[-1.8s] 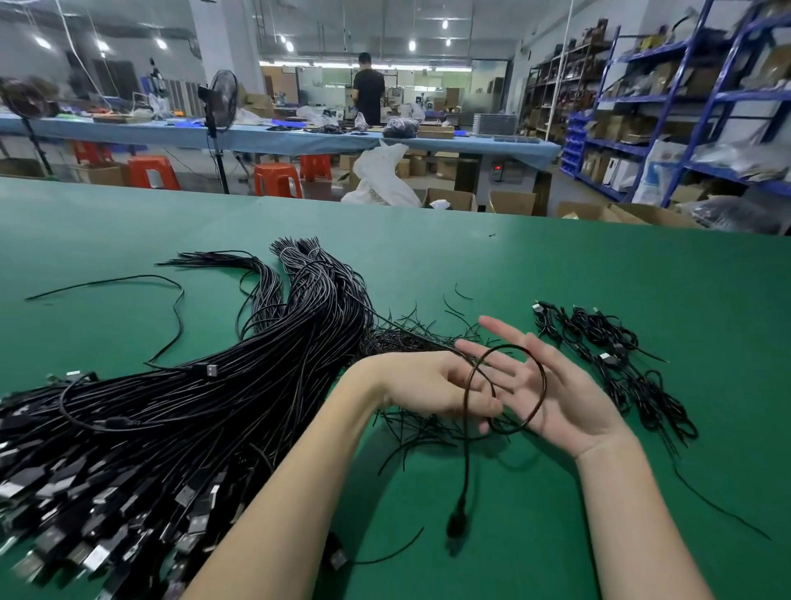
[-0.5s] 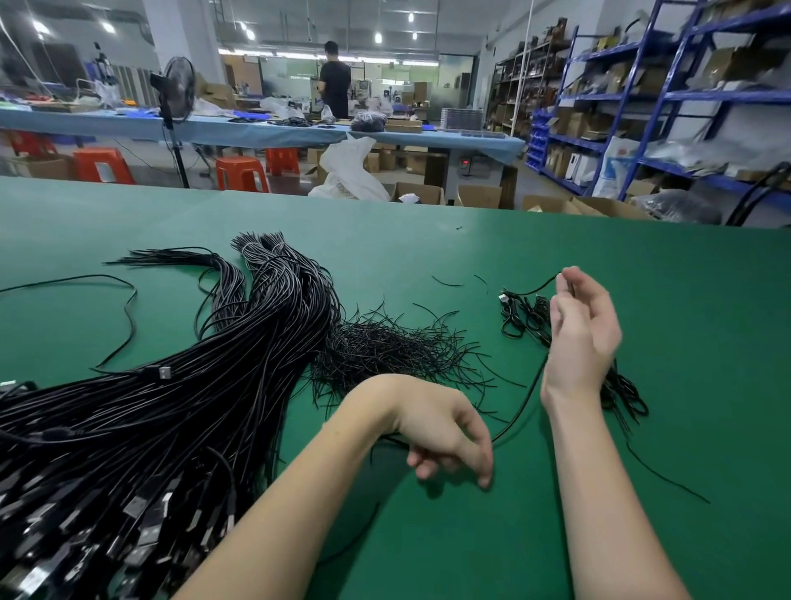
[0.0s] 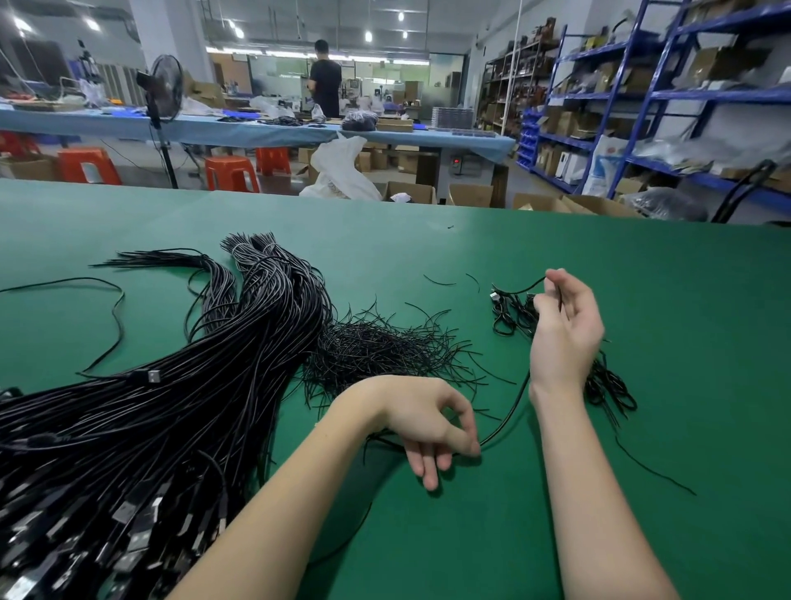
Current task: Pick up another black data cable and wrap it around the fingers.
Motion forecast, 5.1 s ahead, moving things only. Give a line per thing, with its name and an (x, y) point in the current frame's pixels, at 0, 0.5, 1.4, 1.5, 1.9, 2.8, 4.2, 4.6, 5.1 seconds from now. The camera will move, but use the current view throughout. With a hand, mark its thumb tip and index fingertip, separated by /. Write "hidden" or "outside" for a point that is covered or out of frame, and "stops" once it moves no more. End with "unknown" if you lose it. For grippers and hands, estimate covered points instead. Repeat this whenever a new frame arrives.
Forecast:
black USB data cable: (509, 417) (467, 359) (428, 332) (417, 340) (418, 340) (435, 331) (450, 356) (423, 319) (413, 321)
left hand: (478, 448)/(473, 446) (470, 364)/(465, 363) (418, 269)/(453, 288) (415, 272)/(456, 287) (408, 266)/(470, 292) (450, 313)/(460, 351) (471, 371)/(467, 402) (442, 316)/(440, 343) (449, 329)/(452, 333)
right hand: (538, 298)/(546, 275) (495, 306)/(474, 295) (438, 341)/(432, 335) (425, 349)/(421, 345) (427, 352)/(423, 367) (451, 317)/(453, 350) (442, 352)/(439, 359) (447, 319)/(442, 323) (425, 302)/(412, 311)

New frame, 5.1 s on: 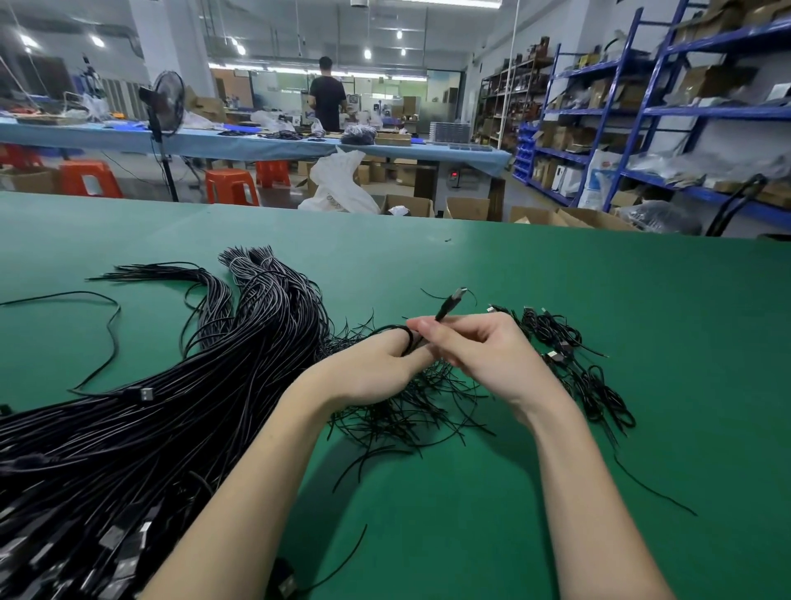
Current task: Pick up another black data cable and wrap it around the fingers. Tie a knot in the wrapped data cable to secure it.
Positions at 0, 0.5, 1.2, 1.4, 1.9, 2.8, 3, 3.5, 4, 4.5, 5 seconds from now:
black USB data cable: (409, 338) (418, 363) (398, 348) (398, 362) (405, 350) (423, 357) (417, 352) (415, 339) (433, 383) (418, 392) (420, 394)
left hand: (445, 346)/(448, 349) (443, 368)/(431, 395) (406, 302)/(448, 326) (420, 311)/(460, 337) (420, 301)/(465, 317) (443, 327)/(461, 372) (434, 313)/(456, 357) (432, 327)/(441, 353) (472, 376)/(470, 423) (462, 376)/(460, 418) (462, 386)/(452, 422)
right hand: (420, 319)/(408, 329) (442, 323)/(435, 312) (418, 348)/(416, 347) (408, 359)/(414, 359) (415, 380)/(428, 403) (438, 334)/(429, 332) (429, 338)/(429, 334) (435, 345)/(435, 345) (438, 362)/(416, 346) (433, 356)/(429, 358) (418, 347)/(421, 359)

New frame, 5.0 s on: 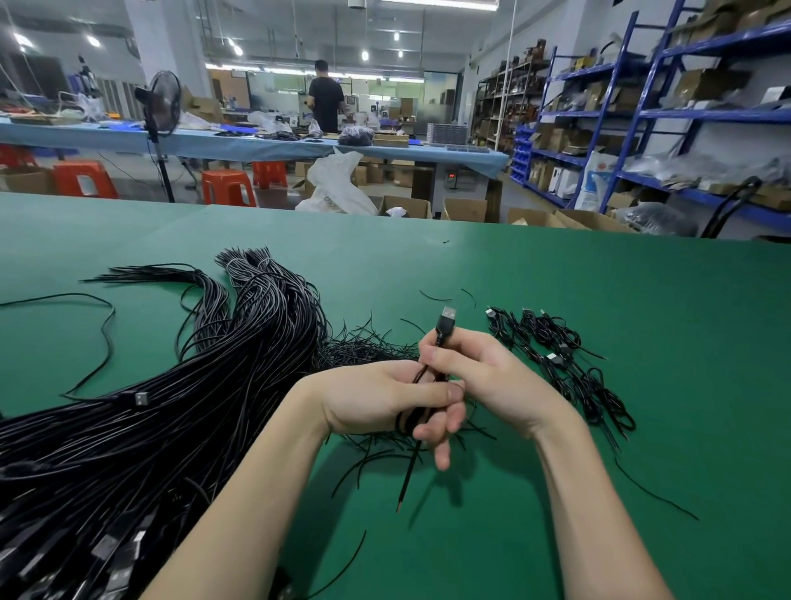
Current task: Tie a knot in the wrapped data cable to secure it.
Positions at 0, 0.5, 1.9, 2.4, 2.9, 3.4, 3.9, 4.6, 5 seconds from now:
black USB data cable: (420, 398) (418, 398) (435, 382) (433, 378) (439, 364) (455, 349) (449, 354) (443, 364) (449, 382)
left hand: (463, 390)/(453, 427) (455, 371)/(457, 412) (468, 370)/(461, 414) (469, 364)/(462, 407) (465, 349)/(459, 392) (465, 330)/(455, 367) (449, 327)/(461, 352) (445, 332)/(473, 339) (459, 349)/(483, 375)
right hand: (418, 350)/(421, 363) (428, 342)/(414, 366) (429, 346)/(430, 363) (436, 338)/(432, 363) (440, 333)/(445, 358) (455, 321)/(456, 341) (457, 310)/(449, 329) (454, 321)/(443, 322) (448, 336)/(437, 345)

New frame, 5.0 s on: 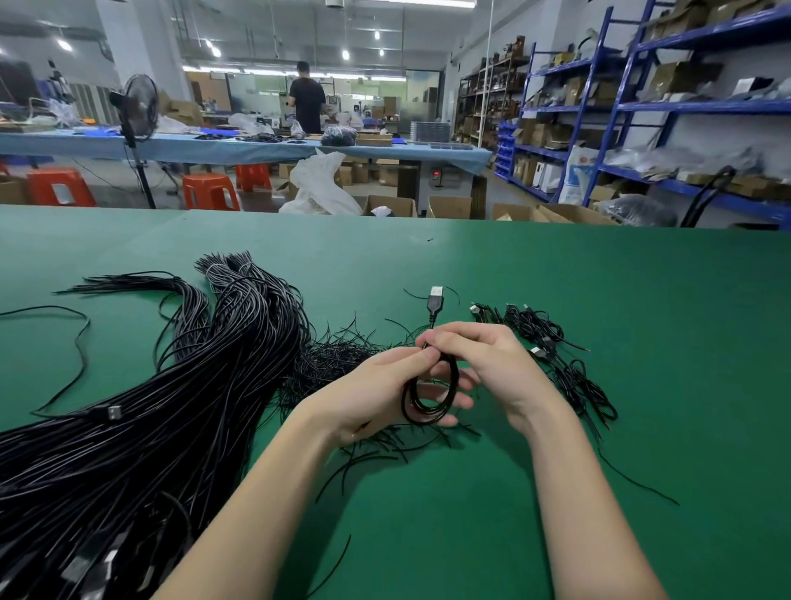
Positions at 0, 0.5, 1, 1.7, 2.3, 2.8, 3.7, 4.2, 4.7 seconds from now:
black USB data cable: (430, 381) (428, 365) (422, 362) (427, 366) (416, 387) (391, 348) (361, 334) (366, 339) (378, 342)
short black twist tie: hidden hidden hidden hidden hidden hidden hidden (429, 402) (438, 374)
left hand: (439, 347)/(464, 373) (432, 331)/(454, 339) (429, 348)/(445, 347) (427, 366)/(434, 340) (431, 372)/(440, 392) (392, 336)/(400, 342) (363, 322)/(377, 333) (370, 334)/(382, 340) (375, 336)/(387, 354)
right hand: (428, 335)/(417, 345) (415, 316)/(406, 322) (411, 331)/(420, 340) (420, 357)/(423, 355) (431, 353)/(434, 353) (406, 358)/(415, 384) (403, 369)/(413, 384) (424, 399)/(428, 401) (439, 376)/(438, 378)

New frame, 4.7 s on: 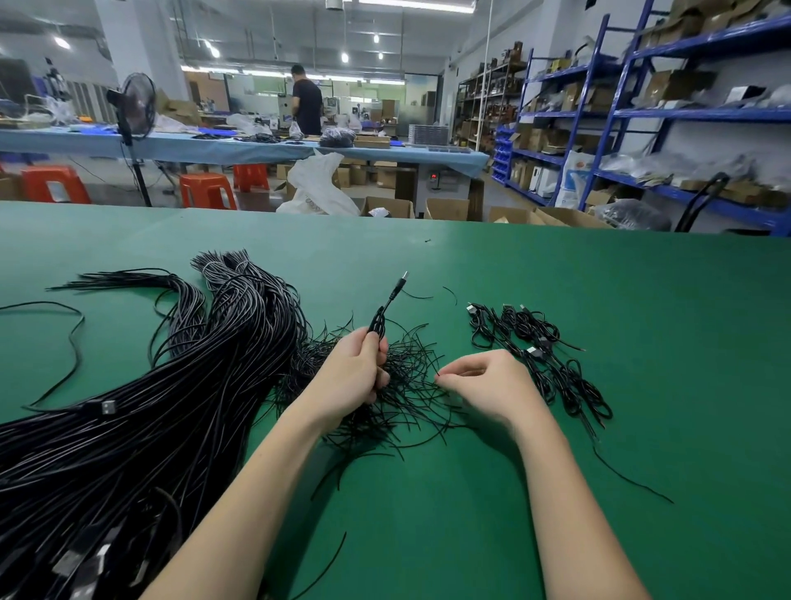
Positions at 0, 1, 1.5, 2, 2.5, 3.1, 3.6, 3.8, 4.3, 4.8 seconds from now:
black USB data cable: (376, 339) (403, 345) (407, 347) (398, 342) (396, 342) (409, 352) (438, 391) (446, 403) (433, 352) (426, 327)
short black twist tie: (435, 371) (391, 338) (401, 337) (387, 341) (403, 361) (414, 361) (434, 379) (443, 383) (421, 341) (422, 326)
left hand: (373, 333)/(385, 351) (397, 342)/(397, 365) (400, 340)/(399, 368) (383, 327)/(390, 345) (385, 328)/(397, 343) (397, 348)/(400, 351) (441, 383)/(431, 382) (445, 389)/(437, 393) (427, 352)/(419, 355) (427, 328)/(419, 333)
right hand: (436, 374)/(436, 375) (406, 350)/(406, 360) (409, 355)/(411, 366) (397, 354)/(403, 358) (408, 358)/(407, 354) (418, 357)/(417, 355) (433, 384)/(429, 375) (451, 385)/(435, 370) (422, 348)/(424, 338) (431, 321)/(435, 321)

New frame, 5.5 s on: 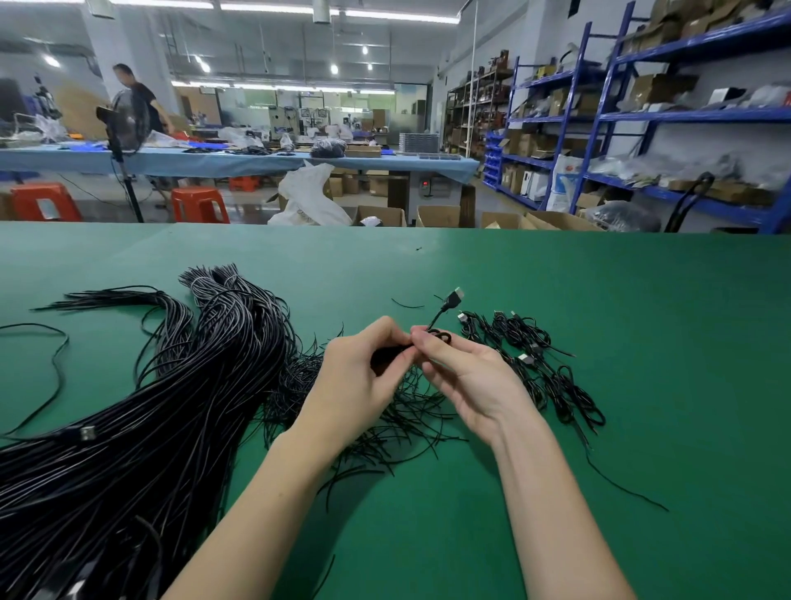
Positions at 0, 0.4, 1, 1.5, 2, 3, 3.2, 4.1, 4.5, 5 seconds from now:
black USB data cable: (408, 348) (414, 364) (407, 361) (408, 367) (403, 376) (389, 371) (394, 371) (401, 373) (396, 375) (412, 354)
short black twist tie: (409, 343) (412, 363) (407, 356) (407, 366) (399, 372) (379, 370) (383, 369) (396, 369) (388, 372) (402, 348)
left hand: (416, 350)/(410, 353) (419, 378)/(424, 364) (408, 365)/(415, 355) (413, 372)/(412, 362) (409, 375)/(393, 382) (379, 375)/(369, 393) (389, 379)/(387, 384) (397, 371)/(397, 370) (390, 373)/(380, 386) (402, 346)/(399, 355)
right hand: (416, 341)/(411, 338) (414, 357)/(416, 354) (413, 358)/(403, 351) (406, 361)/(402, 362) (399, 371)/(397, 370) (384, 371)/(386, 358) (391, 365)/(389, 355) (398, 367)/(394, 363) (391, 370)/(386, 363) (407, 345)/(407, 340)

